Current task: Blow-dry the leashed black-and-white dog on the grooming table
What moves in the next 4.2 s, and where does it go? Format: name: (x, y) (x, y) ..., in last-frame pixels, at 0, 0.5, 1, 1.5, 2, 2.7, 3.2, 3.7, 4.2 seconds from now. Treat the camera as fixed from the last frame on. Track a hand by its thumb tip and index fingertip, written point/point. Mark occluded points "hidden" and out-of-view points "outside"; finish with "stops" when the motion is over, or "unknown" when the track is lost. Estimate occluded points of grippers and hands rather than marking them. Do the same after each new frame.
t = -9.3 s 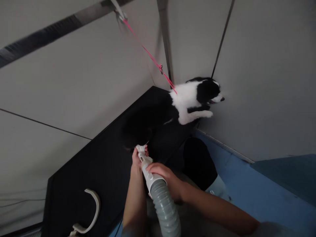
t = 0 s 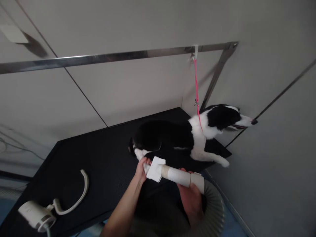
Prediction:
white dryer brush nozzle with gray hose: (175, 175) (173, 175) (173, 160) (172, 165) (165, 167) (152, 170) (156, 172) (153, 161) (145, 155)
black-and-white dog: (183, 136) (182, 136) (189, 140) (191, 140) (186, 138) (182, 136) (181, 136) (182, 135) (179, 136)
left hand: (148, 158)/(146, 164) (149, 155)/(145, 161) (142, 150)/(139, 154) (145, 154)/(142, 160) unknown
right hand: (189, 181)/(193, 176) (184, 180)/(189, 176) (184, 166)/(183, 163) (185, 170)/(182, 168) unknown

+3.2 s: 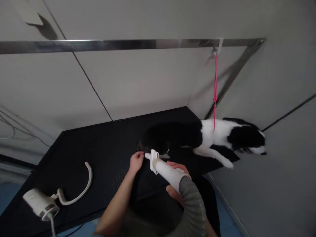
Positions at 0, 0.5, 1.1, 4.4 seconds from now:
white dryer brush nozzle with gray hose: (166, 170) (162, 159) (155, 152) (186, 166)
black-and-white dog: (195, 135) (195, 134) (194, 134) (219, 144)
left hand: (144, 151)/(144, 151) (142, 146)/(141, 146) (138, 148)/(139, 158) (148, 137)/(150, 140)
right hand: (169, 187)/(170, 168) (162, 168)/(170, 155) (157, 163)/(157, 148) (195, 175)/(197, 171)

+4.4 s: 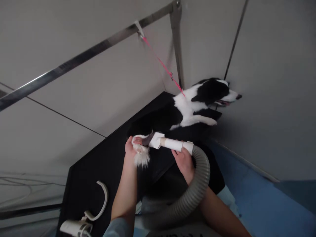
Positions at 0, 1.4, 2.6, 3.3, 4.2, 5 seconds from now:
white dryer brush nozzle with gray hose: (171, 144) (164, 144) (165, 149) (141, 136) (140, 152) (168, 158)
left hand: (133, 137)/(134, 138) (133, 139)/(130, 143) (142, 146)/(142, 154) (147, 152)/(145, 150) (145, 156)/(150, 158) (148, 149)/(153, 151)
right hand: (181, 147)/(182, 143) (161, 149)/(167, 140) (173, 153)/(174, 141) (147, 146)/(138, 134) (149, 156)/(139, 147) (179, 163)/(178, 152)

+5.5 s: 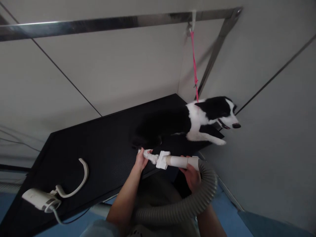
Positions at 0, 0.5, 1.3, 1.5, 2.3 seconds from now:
white dryer brush nozzle with gray hose: (178, 161) (168, 160) (171, 162) (168, 161) hidden
right hand: (186, 163)/(187, 159) (182, 162)/(183, 158) (181, 163)/(182, 160) (179, 163)/(181, 160) unknown

